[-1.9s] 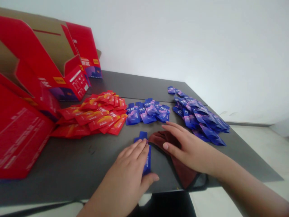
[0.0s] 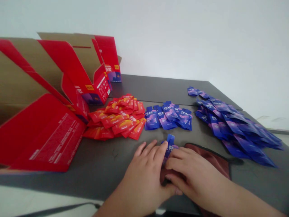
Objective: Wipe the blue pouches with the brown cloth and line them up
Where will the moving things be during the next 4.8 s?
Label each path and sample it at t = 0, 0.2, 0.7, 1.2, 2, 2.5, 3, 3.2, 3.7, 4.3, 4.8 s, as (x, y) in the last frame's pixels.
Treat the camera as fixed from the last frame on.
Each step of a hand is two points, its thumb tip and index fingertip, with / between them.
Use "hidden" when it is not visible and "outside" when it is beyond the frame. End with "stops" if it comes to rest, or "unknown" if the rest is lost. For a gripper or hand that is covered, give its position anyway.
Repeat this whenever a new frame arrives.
brown cloth: (208, 166) (208, 169) (214, 188) (206, 181) (208, 188) (210, 173) (210, 171) (215, 172) (210, 170) (210, 179) (213, 174)
blue pouch: (169, 154) (168, 164) (167, 158) (169, 162) (169, 167) (170, 164) (169, 156) (170, 164) (168, 159) (175, 157) (152, 143)
left hand: (178, 189)/(167, 144) (176, 183)/(166, 143) (174, 183)/(165, 143) (179, 186)/(169, 146) (176, 187)/(171, 149) (184, 193)/(166, 142) (172, 181)/(166, 143) (172, 183)/(165, 144) (171, 182)/(164, 142) (192, 192)/(177, 153) (152, 146)/(148, 134)
right hand: (168, 173)/(165, 174) (169, 156)/(168, 158) (175, 167)/(168, 167) (173, 145)/(171, 146) (178, 156)/(170, 155) (173, 150)/(171, 151) (173, 177)/(171, 177) (171, 158)/(171, 160) (177, 182)/(173, 180) (179, 139)/(179, 139) (179, 137)/(176, 130)

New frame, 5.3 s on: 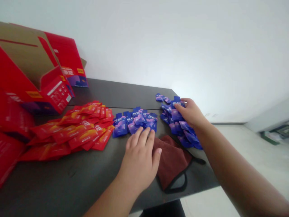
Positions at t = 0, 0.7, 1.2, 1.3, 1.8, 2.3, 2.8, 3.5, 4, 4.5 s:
brown cloth: (171, 162) (171, 162) (171, 162) (171, 162) (167, 163) (167, 163) (164, 166) (158, 165) (162, 165) (160, 167)
blue pouch: hidden (145, 116) (144, 118) (140, 127) (137, 153) (134, 163) (135, 155) (133, 164) stops
left hand: (157, 148)/(155, 132) (160, 155)/(157, 138) (148, 137)/(133, 122) (139, 129)/(134, 123) (137, 139)/(132, 131) (141, 183)/(135, 145) (143, 184)/(138, 137) (137, 178)/(130, 144) (137, 180)/(130, 145) (138, 184)/(131, 148)
right hand: (174, 104)/(178, 102) (142, 112)/(146, 113) (142, 114)/(143, 116) (140, 123)/(139, 124) (155, 157)/(151, 143) (153, 159)/(147, 149) (133, 178)/(133, 179) (137, 144)/(130, 143) (132, 170)/(132, 173) (139, 144)/(133, 140)

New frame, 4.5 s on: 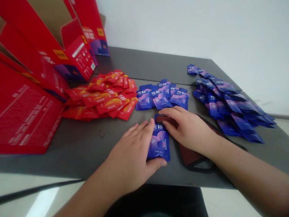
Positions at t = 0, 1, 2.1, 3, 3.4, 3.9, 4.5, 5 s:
brown cloth: (193, 151) (192, 150) (189, 143) (200, 142) (190, 150) (199, 145) (195, 152) (203, 151)
blue pouch: (159, 140) (160, 140) (165, 129) (161, 146) (160, 143) (156, 138) (160, 144) (158, 138)
left hand: (163, 161)/(156, 123) (166, 161)/(154, 124) (164, 149)/(164, 126) (167, 169)/(159, 120) (164, 171)/(152, 124) (162, 169)/(153, 124) (158, 164)/(152, 126) (153, 162)/(154, 128)
right hand: (166, 120)/(159, 115) (162, 120)/(159, 120) (168, 110)/(170, 111) (157, 140)/(157, 140) (165, 120)/(162, 120) (155, 158)/(157, 163) (163, 132)/(163, 130) (158, 155)/(157, 157)

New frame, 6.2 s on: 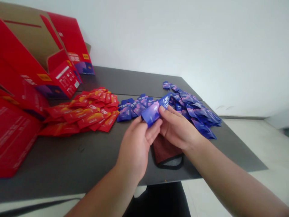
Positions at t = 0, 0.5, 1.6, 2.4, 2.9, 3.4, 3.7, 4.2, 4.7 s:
blue pouch: (156, 110) (191, 103) hidden hidden hidden hidden hidden hidden hidden
blue pouch: hidden hidden (153, 103) (150, 103) (148, 101) (157, 87) (135, 130) (151, 144) (139, 139)
blue pouch: hidden hidden hidden hidden hidden (148, 94) (147, 110) (143, 138) (130, 148)
blue pouch: hidden hidden hidden hidden hidden (143, 100) (142, 112) (140, 132) (125, 146)
left hand: (148, 118)/(154, 111) (167, 136)/(166, 122) (161, 127)/(154, 112) (161, 129)/(152, 115) (161, 128)/(152, 117) (154, 115)/(133, 102) (142, 136)/(141, 123) (138, 146)/(145, 129) (133, 145)/(136, 131)
right hand: (158, 107)/(156, 108) (190, 99)/(193, 98) (148, 110)/(154, 102) (145, 103)/(151, 102) (143, 106)/(147, 103) (145, 102)/(151, 94) (132, 154)/(138, 112) (122, 162)/(138, 117) (131, 130)/(135, 128)

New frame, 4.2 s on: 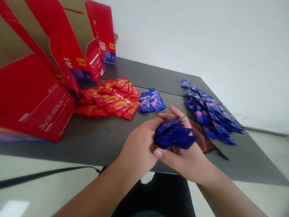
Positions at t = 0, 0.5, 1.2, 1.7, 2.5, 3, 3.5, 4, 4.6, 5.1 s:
brown cloth: (200, 139) (200, 139) (182, 142) (194, 164) (189, 149) (198, 153) (191, 148) (194, 143) (197, 149) (184, 145)
blue pouch: (178, 137) (165, 132) (153, 136) (167, 135) (168, 141) (166, 135) (167, 140) (169, 124) (162, 136) (165, 139)
blue pouch: (172, 130) (156, 137) (130, 132) stops
blue pouch: (168, 125) (150, 135) (114, 131) stops
left hand: (163, 138)/(171, 123) (160, 136)/(160, 123) (159, 151)/(160, 135) (172, 158)/(168, 129) (173, 159)/(164, 126) (164, 149)/(161, 123) (169, 151)/(165, 127) (162, 140)/(168, 125) (168, 156)/(160, 124) (166, 156)/(163, 122)
right hand: (153, 148)/(166, 111) (159, 122)/(160, 121) (170, 128)/(168, 119) (185, 150)/(170, 144) (172, 125)/(171, 122) (168, 148)/(168, 151) (170, 124)/(168, 125) (184, 115)/(184, 114) (165, 146)/(164, 148) (167, 121)/(165, 122)

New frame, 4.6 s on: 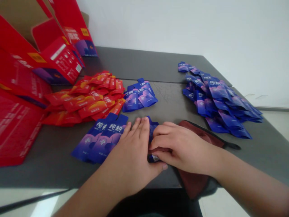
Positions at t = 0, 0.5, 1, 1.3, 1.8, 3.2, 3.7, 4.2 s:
brown cloth: (195, 160) (180, 150) (195, 178) (187, 172) (192, 170) (204, 156) (204, 156) (197, 155)
blue pouch: (153, 137) (156, 142) (158, 151) (159, 153) (159, 143) (207, 103) (226, 97) hidden
blue pouch: (108, 140) (108, 140) (108, 140) (108, 140) (108, 140) (108, 140) (115, 136) (121, 142)
left hand: (161, 162)/(150, 122) (158, 163)/(152, 121) (160, 177)/(156, 121) (162, 176)/(157, 125) (161, 172)/(155, 120) (165, 122)/(159, 107) (120, 138)/(112, 122) (127, 153)/(127, 141)
right hand: (154, 153)/(153, 156) (158, 118)/(157, 119) (159, 161)/(155, 162) (161, 135)/(160, 137) (161, 174)/(150, 170) (214, 95)/(207, 93) (229, 92)/(229, 92) (191, 136)/(187, 115)

